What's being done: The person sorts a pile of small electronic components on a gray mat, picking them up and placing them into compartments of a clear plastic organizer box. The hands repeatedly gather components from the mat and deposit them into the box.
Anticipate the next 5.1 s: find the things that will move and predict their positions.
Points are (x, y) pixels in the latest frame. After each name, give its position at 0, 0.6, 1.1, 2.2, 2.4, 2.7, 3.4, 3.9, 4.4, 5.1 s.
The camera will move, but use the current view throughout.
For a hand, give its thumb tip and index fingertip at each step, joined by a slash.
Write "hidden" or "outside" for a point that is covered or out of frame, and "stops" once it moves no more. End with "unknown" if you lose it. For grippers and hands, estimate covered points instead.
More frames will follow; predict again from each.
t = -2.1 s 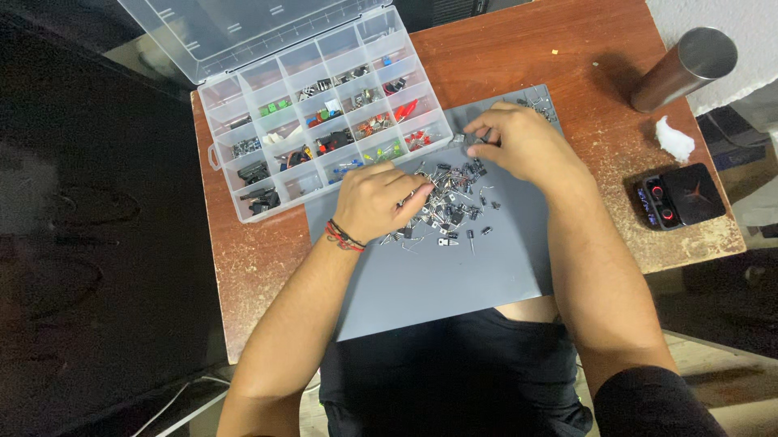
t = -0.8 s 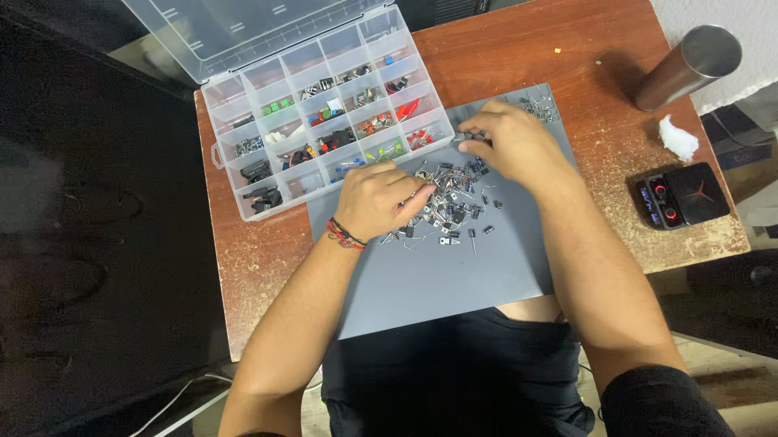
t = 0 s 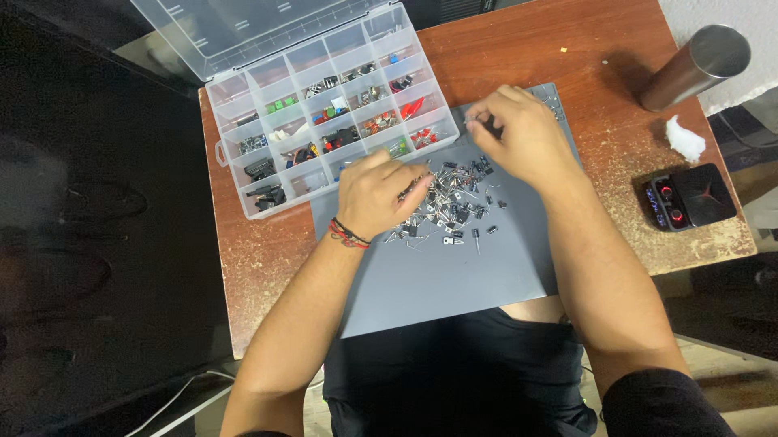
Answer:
small translucent insulator pad: (467, 119) (432, 156) (425, 155) (425, 159) (423, 161) (424, 165) (426, 169) (426, 172) (421, 160) (444, 139)
small translucent insulator pad: hidden hidden hidden (462, 141) (458, 130) (436, 156) (428, 169) (427, 172) (422, 160) (444, 139)
left hand: (428, 179)/(424, 175) (423, 163)/(430, 158) (422, 163)/(425, 158) (422, 163)/(428, 152) (425, 166)/(425, 155) (429, 168)/(423, 158) (429, 172)/(421, 164) (429, 173)/(421, 166) (423, 166)/(420, 157) (418, 167)/(408, 171)
right hand: (473, 126)/(475, 120) (430, 163)/(429, 155) (436, 157)/(431, 143) (464, 149)/(469, 133) (462, 138)/(464, 126) (439, 153)/(440, 151) (429, 167)/(428, 163) (432, 168)/(429, 168) (427, 166)/(424, 156) (443, 142)/(442, 135)

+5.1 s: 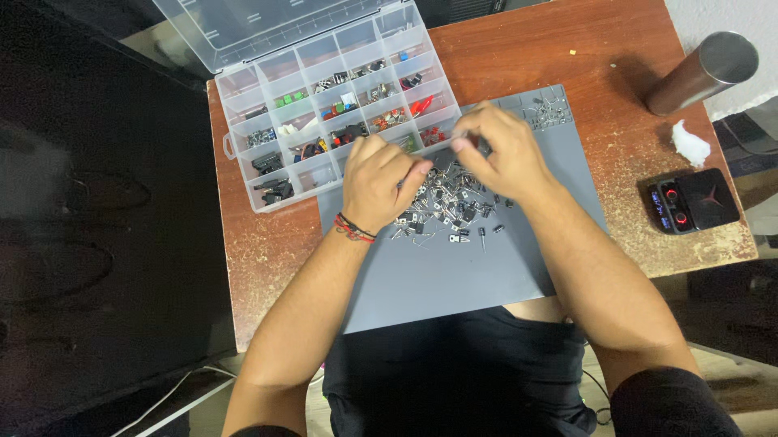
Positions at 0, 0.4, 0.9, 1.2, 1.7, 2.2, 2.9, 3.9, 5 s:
small translucent insulator pad: (453, 137) (454, 108) (406, 13) hidden hidden hidden hidden hidden hidden
small translucent insulator pad: (453, 137) (454, 108) (406, 13) hidden hidden hidden hidden hidden hidden
thin clear insulator sheet: hidden hidden hidden hidden (488, 140) (483, 140) (477, 140) (481, 137) (474, 126)
left hand: (428, 164)/(416, 169) (434, 184)/(404, 196) (437, 183)/(399, 194) (438, 183)/(400, 194) (436, 183)/(400, 194) (436, 185)/(408, 195) stops
right hand: (453, 141)/(452, 133) (451, 116)/(458, 103) (413, 26)/(410, 11) (418, 15)/(414, 16) (481, 103)/(482, 89) (486, 145)/(481, 139) (473, 150)/(472, 140) (478, 146)/(473, 137) (476, 137)/(475, 122)

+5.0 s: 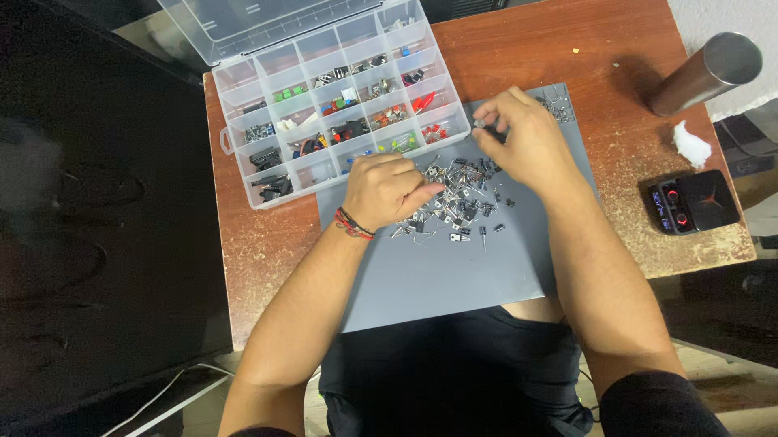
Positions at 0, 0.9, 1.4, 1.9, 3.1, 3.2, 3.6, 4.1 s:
right hand: (480, 134)/(480, 119) (478, 138)/(483, 122) (480, 117)/(471, 111) (484, 110)/(477, 103) (474, 125)/(471, 123) (474, 125)/(472, 122) (474, 128)/(471, 124) (477, 134)/(475, 126)

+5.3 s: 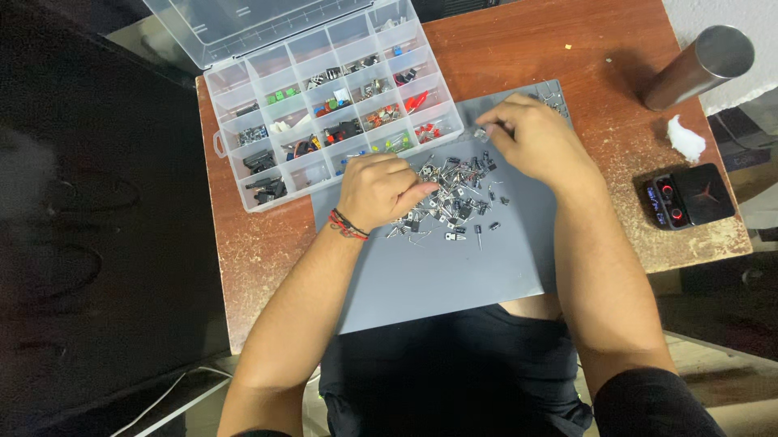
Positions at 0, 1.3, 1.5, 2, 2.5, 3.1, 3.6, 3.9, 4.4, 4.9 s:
tiny metal screw: hidden hidden hidden hidden hidden hidden (463, 153) (459, 163) (468, 168) (476, 173)
left hand: (433, 181)/(406, 191) (409, 178)/(397, 187) (412, 182)/(401, 188) (420, 184)/(406, 191) (423, 183)/(405, 192) (430, 176)/(401, 191) (436, 174)/(423, 178) (444, 176)/(438, 167) (436, 171)/(439, 172) (439, 174)/(439, 175)
right hand: (491, 129)/(482, 122) (485, 104)/(486, 101) (483, 129)/(489, 133) (472, 159)/(471, 158) (472, 160)/(483, 170) (471, 158)/(478, 161) (468, 149)/(468, 149) (465, 169)/(462, 154) (487, 187)/(483, 168) (486, 182)/(484, 178)

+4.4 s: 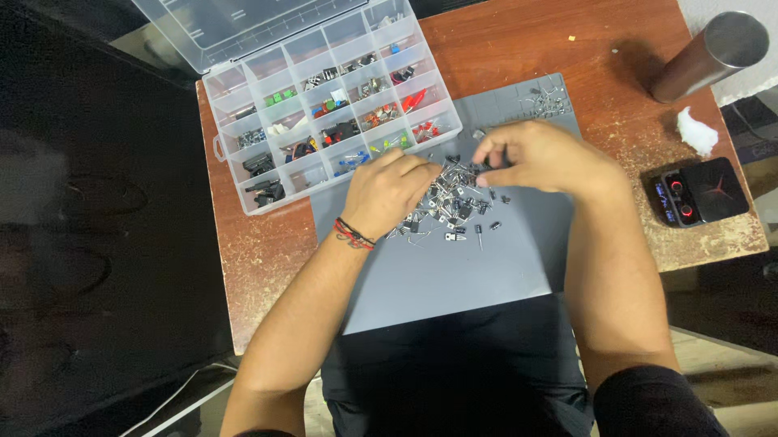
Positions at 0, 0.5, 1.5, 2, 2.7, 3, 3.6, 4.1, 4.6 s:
tiny metal screw: (467, 167) (476, 172) (448, 163) (438, 161) (435, 156) (425, 152) hidden hidden hidden
left hand: (433, 172)/(437, 172) (436, 175)/(436, 175) (435, 169)/(441, 166) (427, 165)/(436, 156) (430, 164)/(435, 154) (417, 159)/(418, 151) (284, 150)/(285, 148) (289, 141)/(287, 151) (403, 197)/(407, 176)
right hand: (486, 186)/(482, 167) (486, 181)/(484, 176) (456, 169)/(465, 163) (443, 171)/(446, 160) (439, 156)/(443, 156) (438, 154)/(437, 150) (466, 118)/(459, 110) (481, 104)/(474, 100) (493, 93)/(485, 93)

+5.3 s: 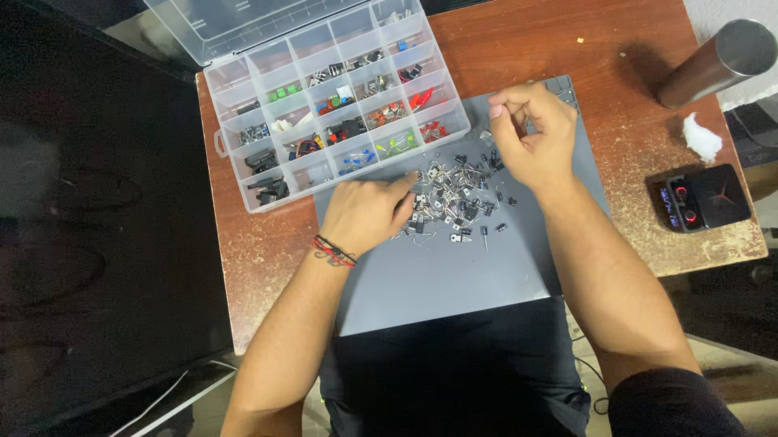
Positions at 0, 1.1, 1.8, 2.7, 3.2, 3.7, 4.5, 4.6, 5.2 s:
tiny metal screw: hidden (405, 176) (409, 179) (413, 171) (409, 173) (319, 115) hidden hidden hidden
left hand: (409, 197)/(413, 183) (397, 189)/(398, 186) (404, 184)/(406, 182) (405, 178)/(406, 174) (402, 177)/(406, 173) (313, 116)/(313, 123) (392, 182)/(384, 178) (425, 205)/(406, 189) (448, 243)/(442, 185)
right hand: (498, 101)/(490, 102) (416, 174)/(418, 175) (416, 179)/(425, 177) (423, 164)/(424, 167) (421, 170)/(422, 171) (430, 155)/(429, 148) (460, 122)/(459, 123) (482, 108)/(478, 113) (505, 93)/(501, 115)

